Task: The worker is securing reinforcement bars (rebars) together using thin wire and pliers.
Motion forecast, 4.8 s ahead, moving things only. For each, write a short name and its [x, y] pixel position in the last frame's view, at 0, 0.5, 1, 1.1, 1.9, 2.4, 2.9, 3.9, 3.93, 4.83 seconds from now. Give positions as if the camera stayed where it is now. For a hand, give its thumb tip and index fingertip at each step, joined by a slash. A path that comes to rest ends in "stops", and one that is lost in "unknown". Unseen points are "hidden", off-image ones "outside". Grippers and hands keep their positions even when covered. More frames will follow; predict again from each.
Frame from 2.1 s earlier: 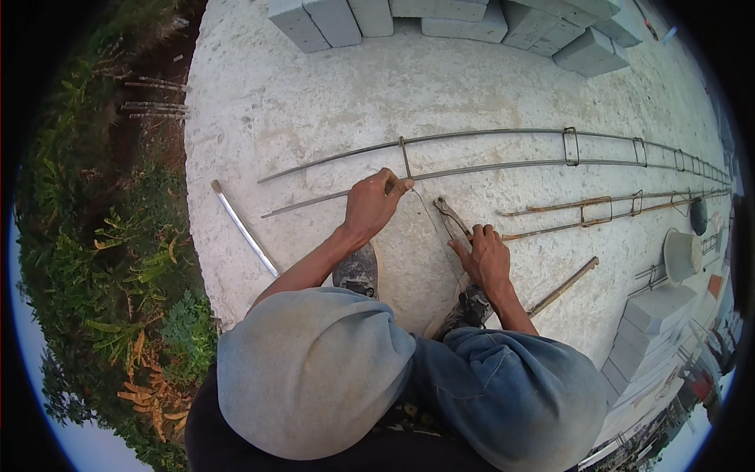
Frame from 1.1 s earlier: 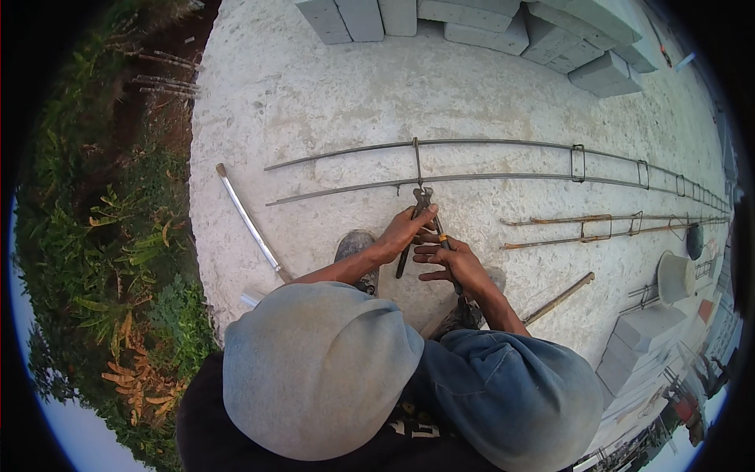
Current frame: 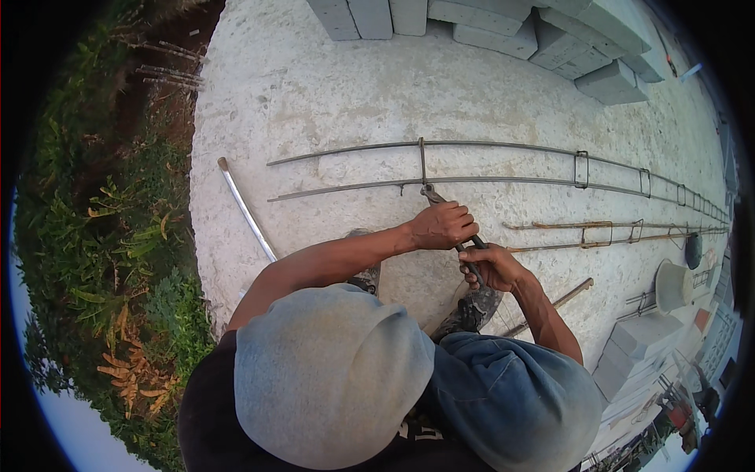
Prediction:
metal pliers with black and yellow handles: [454, 230] [454, 227] [457, 232] [460, 232] [445, 244] [449, 237] [443, 231] [439, 234] stops
left hand: [456, 241]/[465, 229] [465, 239]/[464, 229] [453, 239]/[457, 233] [456, 238]/[459, 232] [445, 246]/[451, 239] [459, 246]/[462, 236] [436, 251]/[439, 224] [425, 212]/[432, 221] [425, 211]/[432, 220] [427, 208]/[443, 216]
right hand: [462, 256]/[464, 263] [452, 267]/[467, 270] [471, 263]/[479, 243] [479, 259]/[481, 241] [445, 259]/[442, 268] [463, 247]/[450, 265] [451, 262]/[460, 250] [448, 270]/[444, 259] [448, 270]/[444, 259] [434, 279]/[443, 258]

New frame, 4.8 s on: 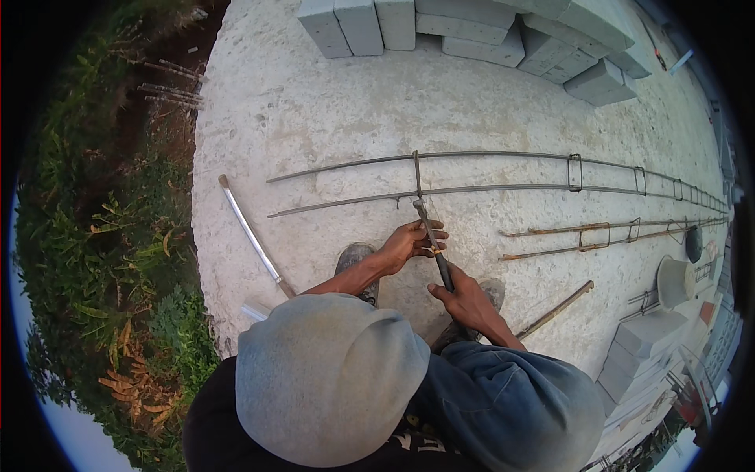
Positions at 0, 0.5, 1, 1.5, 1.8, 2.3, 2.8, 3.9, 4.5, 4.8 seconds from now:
metal pliers with black and yellow handles: [434, 244] [429, 242] [443, 238] [444, 237] [440, 248] [443, 251] [446, 244] [442, 278] stops
long thin tie wire: hidden hidden hidden hidden hidden hidden hidden [521, 252] [458, 242] [480, 215]
left hand: [423, 220]/[440, 227] [414, 210]/[444, 222] [443, 208]/[449, 228] [453, 216]/[458, 226] [440, 209]/[445, 229] [440, 210]/[445, 225] [438, 213]/[448, 222] [459, 237]/[451, 223] [461, 216]/[464, 218] [426, 198]/[421, 182]
right hand: [432, 289]/[441, 269] [421, 292]/[442, 254] [445, 286]/[466, 249] [451, 256]/[460, 264] [453, 253]/[439, 278] [468, 253]/[447, 285] [449, 272]/[442, 276] [527, 270]/[515, 290] [467, 260]/[449, 269] [479, 221]/[475, 221]

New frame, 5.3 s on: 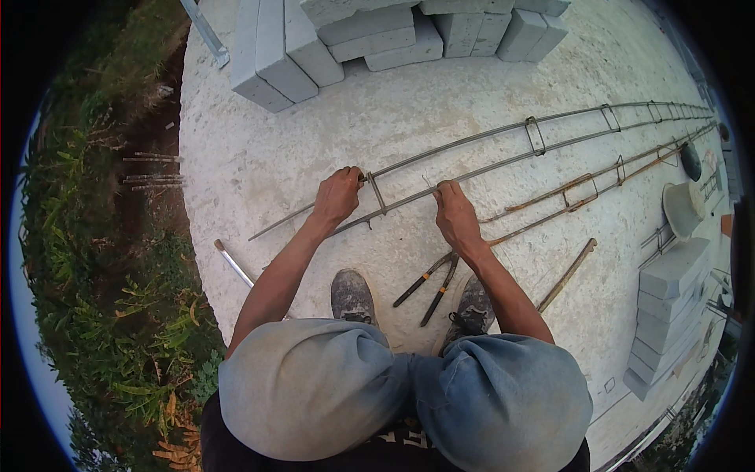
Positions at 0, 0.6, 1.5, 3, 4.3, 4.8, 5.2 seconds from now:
metal pliers with black and yellow handles: [434, 282] [434, 282] [434, 282] [515, 210] [445, 166] [409, 175] [408, 205]
long thin tie wire: [432, 189] [429, 188] [397, 242] [401, 252] [394, 251] stops
left hand: [360, 183]/[357, 179] [370, 170]/[359, 180] [360, 169]/[361, 180] [369, 170]/[361, 184] [342, 174]/[345, 192] [332, 168]/[340, 189] [336, 164]/[346, 185]
right hand: [437, 194]/[439, 191] [433, 194]/[436, 193] [370, 185]/[367, 188] [506, 199]/[505, 205] [461, 189]/[466, 190] [421, 198]/[433, 199] [428, 219]/[441, 226]

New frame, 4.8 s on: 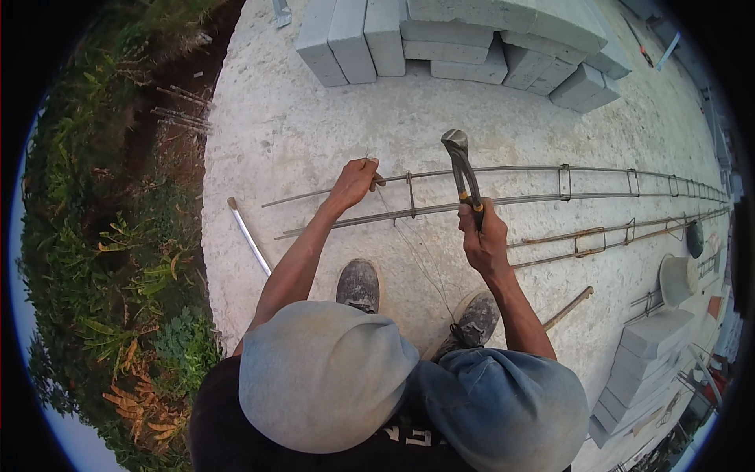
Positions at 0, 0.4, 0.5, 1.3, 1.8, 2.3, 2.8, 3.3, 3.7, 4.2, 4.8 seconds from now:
metal pliers with black and yellow handles: [466, 185] [449, 212] [463, 243] [583, 192] [492, 269] [478, 275] [458, 284] stops
long thin tie wire: [410, 248] [415, 249] [412, 250] [415, 255] [424, 245] [425, 252] [545, 245] [534, 227] [526, 232] [516, 234] [511, 231]
left hand: [376, 156]/[376, 179] [381, 154]/[382, 176] [376, 151]/[378, 173] [371, 152]/[370, 173] [383, 145]/[381, 167] [380, 147]/[377, 174] [418, 170]/[388, 184] [408, 156]/[393, 176] [408, 159]/[392, 177] [410, 160]/[401, 170] [408, 147]/[407, 161]
right hand: [458, 209]/[468, 213] [455, 229]/[464, 239] [464, 257]/[472, 267] [567, 197]/[569, 207] [491, 284]/[489, 299] [380, 183]/[384, 179] [450, 195]/[449, 195] [433, 193]/[433, 196] [422, 179]/[421, 179] [418, 177]/[415, 182] [412, 175]/[413, 182]

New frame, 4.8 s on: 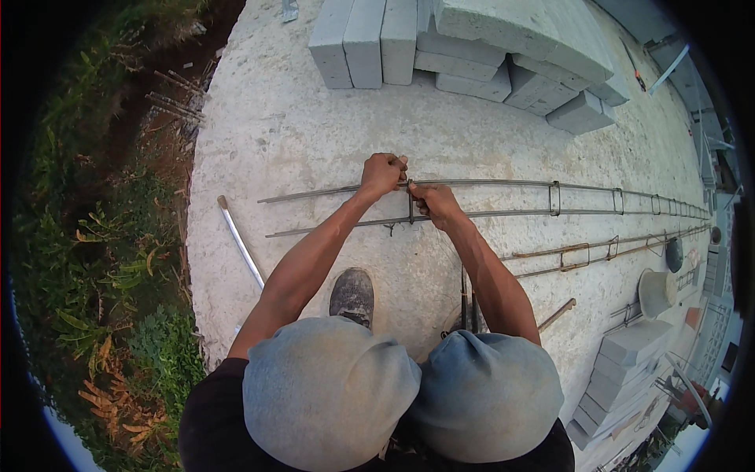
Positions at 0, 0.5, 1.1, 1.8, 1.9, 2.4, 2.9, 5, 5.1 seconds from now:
metal pliers with black and yellow handles: [467, 297] [467, 297] [467, 297] [467, 297] [467, 297] [467, 297] [467, 297] [429, 177] [429, 168]
long thin tie wire: [501, 245] [494, 251] [490, 249] [477, 246] [476, 243] [402, 182] [399, 180] [471, 141] [471, 141]
left hand: [405, 158]/[403, 171] [424, 173]/[413, 177] [422, 170]/[412, 183] [438, 163]/[412, 194] [436, 163]/[409, 193] [410, 183]/[414, 185] [411, 189]/[416, 184] [417, 210]/[416, 181] [415, 211]/[414, 183]
right hand: [408, 186]/[408, 194] [409, 188]/[412, 195] [411, 189]/[416, 190] [410, 201]/[421, 189] [409, 198]/[419, 188] [415, 184]/[422, 185] [416, 182]/[421, 182] [486, 187]/[467, 166] [471, 172]/[451, 155]

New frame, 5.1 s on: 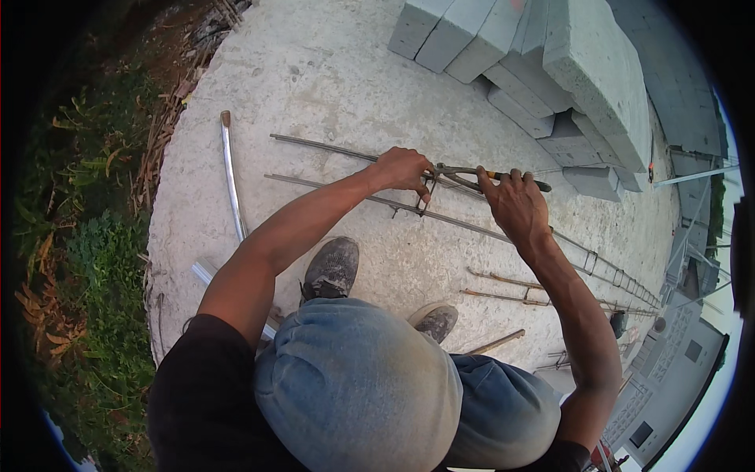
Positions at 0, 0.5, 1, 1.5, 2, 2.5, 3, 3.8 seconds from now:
metal pliers with black and yellow handles: [484, 179] [470, 180] [457, 224] [477, 203] [463, 226] [475, 204] [492, 201] [499, 226]
left hand: [423, 202]/[430, 175] [424, 203]/[431, 178] [463, 222]/[478, 203] [472, 210]/[474, 196] [477, 230]/[475, 225] [491, 220]/[497, 201] [483, 213]/[490, 201] [460, 225]/[462, 214]
right hand: [499, 192]/[486, 169] [486, 192]/[487, 180] [453, 228]/[460, 241] [499, 215]/[505, 207] [462, 254]/[473, 260] [489, 239]/[501, 237] [499, 221]/[505, 219] [461, 237]/[469, 246]

